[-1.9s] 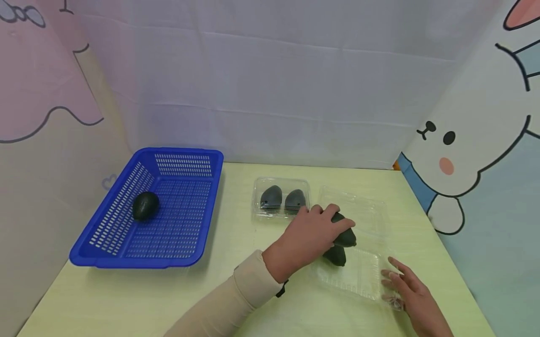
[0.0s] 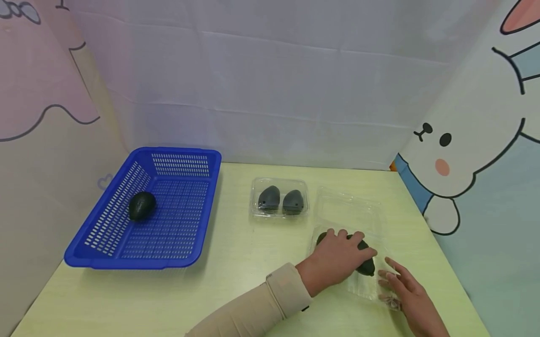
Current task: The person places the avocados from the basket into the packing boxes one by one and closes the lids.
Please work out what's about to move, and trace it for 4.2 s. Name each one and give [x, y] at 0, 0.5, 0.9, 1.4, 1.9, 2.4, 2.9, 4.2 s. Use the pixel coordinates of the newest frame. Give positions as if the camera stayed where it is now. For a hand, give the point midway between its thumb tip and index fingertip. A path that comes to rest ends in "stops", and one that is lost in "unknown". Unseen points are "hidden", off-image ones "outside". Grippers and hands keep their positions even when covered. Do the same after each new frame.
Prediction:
dark green avocado: [363, 257] [355, 256] [353, 254] stops
left hand: [362, 258] [358, 254] [356, 248] [343, 234] [328, 211] [300, 186] [269, 172] [175, 175]

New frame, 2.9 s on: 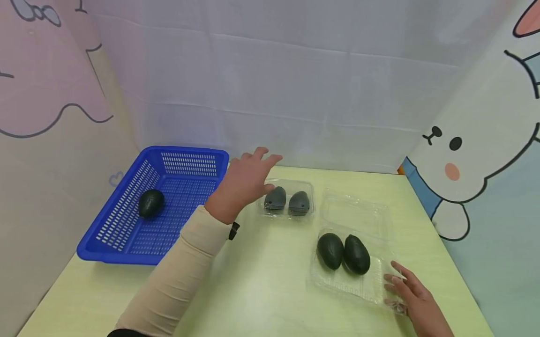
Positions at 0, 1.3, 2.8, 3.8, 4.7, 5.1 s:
dark green avocado: [151, 204] [151, 204] hidden [169, 195] [195, 176] [224, 180]
left hand: [275, 173] [183, 174] [167, 198] [176, 197] [201, 179] [228, 185]

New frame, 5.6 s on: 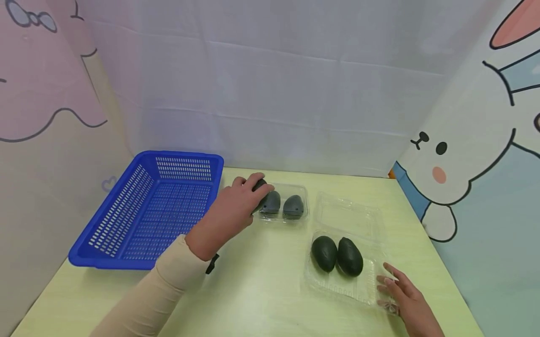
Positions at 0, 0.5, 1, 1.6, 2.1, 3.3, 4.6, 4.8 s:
dark green avocado: [258, 194] [292, 209] [319, 222] [340, 245] [352, 265] [345, 279] stops
left hand: [259, 201] [291, 215] [319, 234] [340, 254] [359, 277] [346, 261] [331, 233] [333, 234]
right hand: [382, 269] [382, 269] [382, 269] [381, 269] [383, 269] [383, 269] [391, 235] [389, 233]

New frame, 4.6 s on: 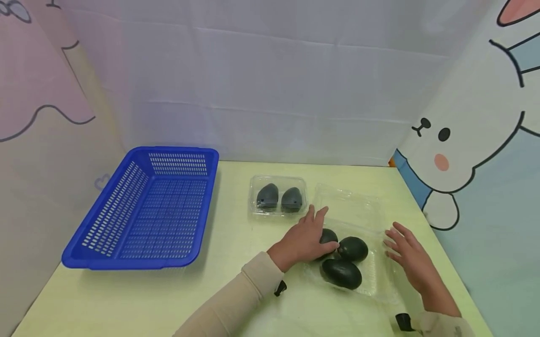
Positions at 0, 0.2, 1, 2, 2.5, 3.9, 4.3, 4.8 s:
large clear plastic clamshell box: [348, 243] [348, 243] [354, 246] [362, 244] [365, 244] [362, 258] [360, 261] [359, 263]
left hand: [331, 226] [333, 227] [335, 224] [336, 204] [335, 201] [329, 243] [329, 257] [327, 264]
right hand: [391, 226] [389, 224] [399, 230] [422, 222] [432, 227] [416, 262] [412, 267] [411, 272]

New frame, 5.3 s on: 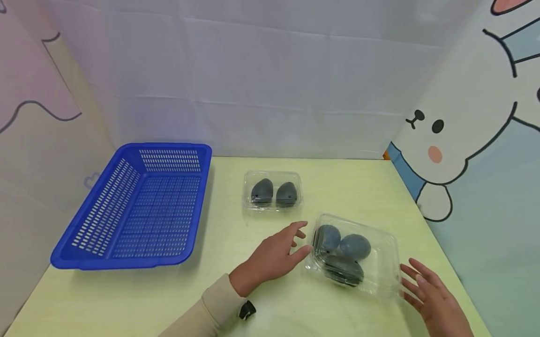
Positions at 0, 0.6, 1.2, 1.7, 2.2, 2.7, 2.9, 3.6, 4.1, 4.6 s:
left hand: [307, 236] [307, 247] stops
right hand: [410, 263] [397, 281] [389, 281] stops

